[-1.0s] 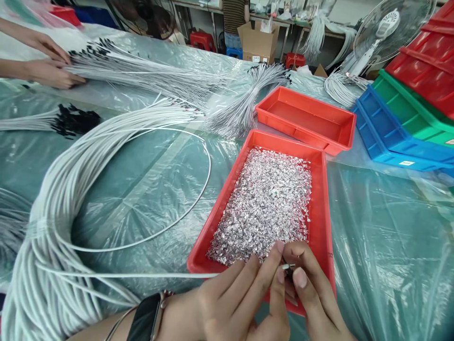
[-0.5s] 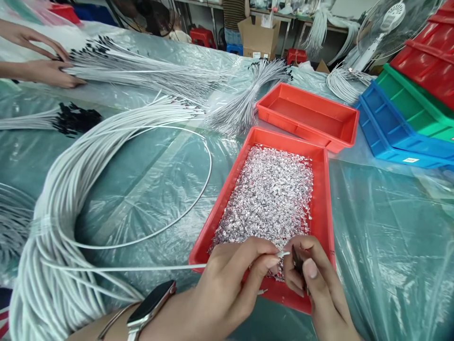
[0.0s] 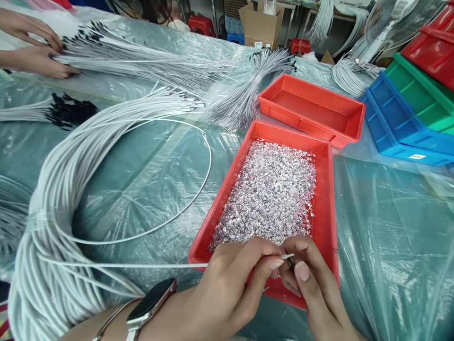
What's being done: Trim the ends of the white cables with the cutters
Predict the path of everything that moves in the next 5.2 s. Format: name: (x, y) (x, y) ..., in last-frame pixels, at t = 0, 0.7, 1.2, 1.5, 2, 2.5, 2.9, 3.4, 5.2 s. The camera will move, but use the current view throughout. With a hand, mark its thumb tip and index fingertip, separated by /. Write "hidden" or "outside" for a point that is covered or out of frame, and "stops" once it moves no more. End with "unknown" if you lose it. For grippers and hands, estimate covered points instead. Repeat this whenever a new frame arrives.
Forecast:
small dark cutters: (292, 264) (292, 266) (311, 248) (319, 256) (320, 254) (320, 253) (321, 256) (318, 258) (344, 234)
white cable: (142, 266) (145, 263) (142, 263) (145, 262) (145, 263) (148, 263) (148, 267) (149, 268) outside
white cable: (154, 229) (154, 229) (154, 229) (154, 229) (154, 229) (154, 229) (154, 229) (154, 229) (161, 222)
left hand: (272, 257)/(281, 265) (276, 264)/(284, 272) (264, 252)/(269, 263) (271, 255)/(275, 268) (271, 258)/(278, 269) (277, 256)/(278, 272) (279, 268)/(279, 284) (288, 274)/(276, 299) (221, 138)/(215, 135)
right hand: (296, 258)/(280, 253) (292, 263)/(279, 266) (289, 250)/(285, 238) (282, 257)/(283, 259) (283, 256)/(283, 262) (283, 256)/(287, 266) (283, 262)/(288, 276) (283, 280)/(294, 284) (323, 217)/(332, 237)

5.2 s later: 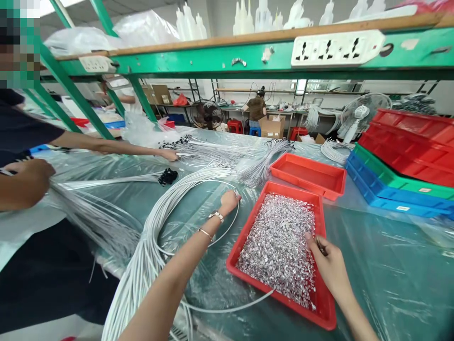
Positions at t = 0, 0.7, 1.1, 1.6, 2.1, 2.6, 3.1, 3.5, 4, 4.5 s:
small dark cutters: (321, 247) (309, 255) (306, 260) (302, 264) (297, 260) (296, 260) (312, 259) (318, 264) stops
white cable: (202, 248) (216, 250) (228, 246) (229, 245) (231, 243) (234, 239) (232, 244) (235, 243) (237, 243) (238, 241)
left hand: (247, 191)/(244, 189) (295, 257)/(295, 269) (293, 262)/(293, 273) (290, 262)/(289, 276) (287, 262)/(288, 272) (284, 263)/(286, 271) (285, 267)/(286, 275) (285, 266)/(288, 273) (287, 265)/(287, 275) (291, 269)/(286, 283)
right hand: (306, 234)/(318, 253) (299, 251)/(299, 270) (295, 255)/(299, 277) (299, 260)/(290, 274) (295, 254)/(289, 268) (293, 256)/(285, 262) (294, 258)/(292, 262) (292, 266)/(292, 272) (293, 264)/(294, 273) (293, 270)/(294, 277)

